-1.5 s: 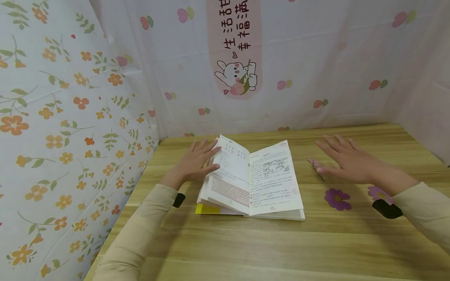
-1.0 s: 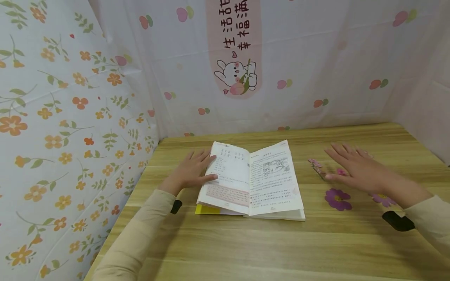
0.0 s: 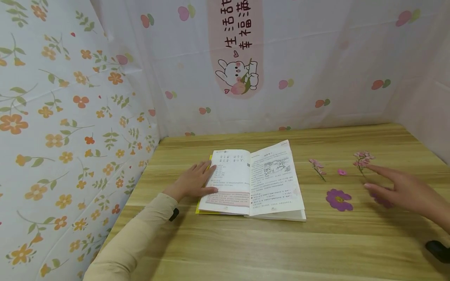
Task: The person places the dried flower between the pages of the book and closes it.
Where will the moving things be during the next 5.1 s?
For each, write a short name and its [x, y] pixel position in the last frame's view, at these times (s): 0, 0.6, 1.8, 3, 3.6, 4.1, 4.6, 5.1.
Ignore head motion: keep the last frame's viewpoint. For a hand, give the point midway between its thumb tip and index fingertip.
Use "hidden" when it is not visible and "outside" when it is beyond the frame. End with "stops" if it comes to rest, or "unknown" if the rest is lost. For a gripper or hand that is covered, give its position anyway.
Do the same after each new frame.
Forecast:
light purple pressed flower: [382, 199] [382, 199] [382, 199] [383, 197] [383, 196] [385, 188] [375, 175] [348, 164]
right hand: [369, 176] [394, 184] [391, 190] [392, 189] [392, 192] [394, 186] [384, 175] [362, 163]

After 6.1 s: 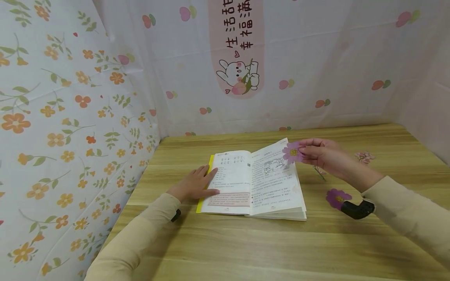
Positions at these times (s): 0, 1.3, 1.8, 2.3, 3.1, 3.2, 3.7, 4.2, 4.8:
light purple pressed flower: [293, 152] [261, 177] [260, 182] stops
right hand: [301, 148] [266, 173] [264, 177] [262, 179] [265, 177] [266, 176] [279, 166] [286, 153] [283, 155]

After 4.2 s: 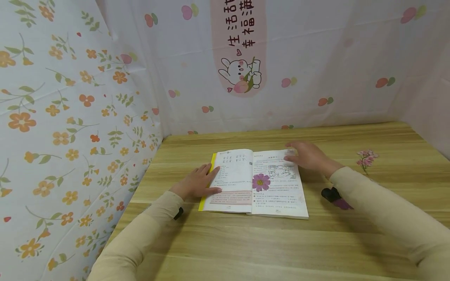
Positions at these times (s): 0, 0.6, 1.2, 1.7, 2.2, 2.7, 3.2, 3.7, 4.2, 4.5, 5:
right hand: [288, 152] [286, 153] [286, 156] [285, 156] [286, 144] [283, 145] [265, 157] [246, 180] [241, 192] [240, 195] [239, 197]

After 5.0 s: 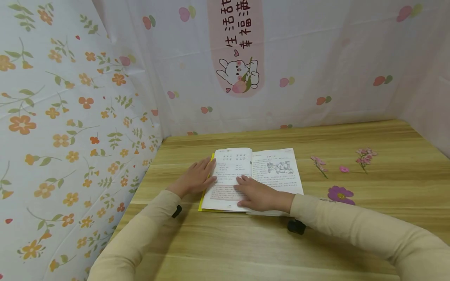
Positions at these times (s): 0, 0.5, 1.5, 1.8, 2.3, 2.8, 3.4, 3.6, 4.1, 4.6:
right hand: [238, 197] [238, 198] [250, 177] [270, 169] [308, 162] [340, 172] [347, 185] [345, 188] stops

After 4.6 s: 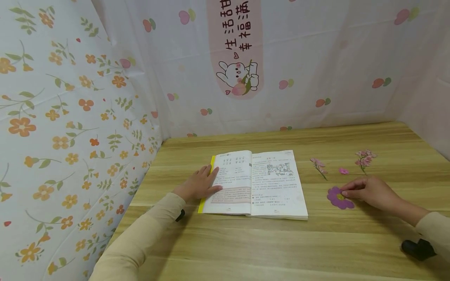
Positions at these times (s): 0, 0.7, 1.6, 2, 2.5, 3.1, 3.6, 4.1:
dark purple pressed flower: [340, 197] [323, 179] [273, 170] [263, 178] [262, 183] stops
right hand: [345, 193] [333, 178] [280, 167] [267, 173] [266, 179] [263, 179] [266, 176] [275, 165]

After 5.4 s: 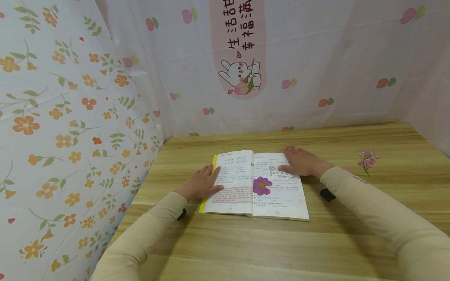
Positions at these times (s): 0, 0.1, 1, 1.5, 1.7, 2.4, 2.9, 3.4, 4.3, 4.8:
right hand: [284, 159] [284, 158] [287, 141] [290, 137] [283, 144] [253, 171] [242, 186] [241, 192] [239, 196] [239, 198]

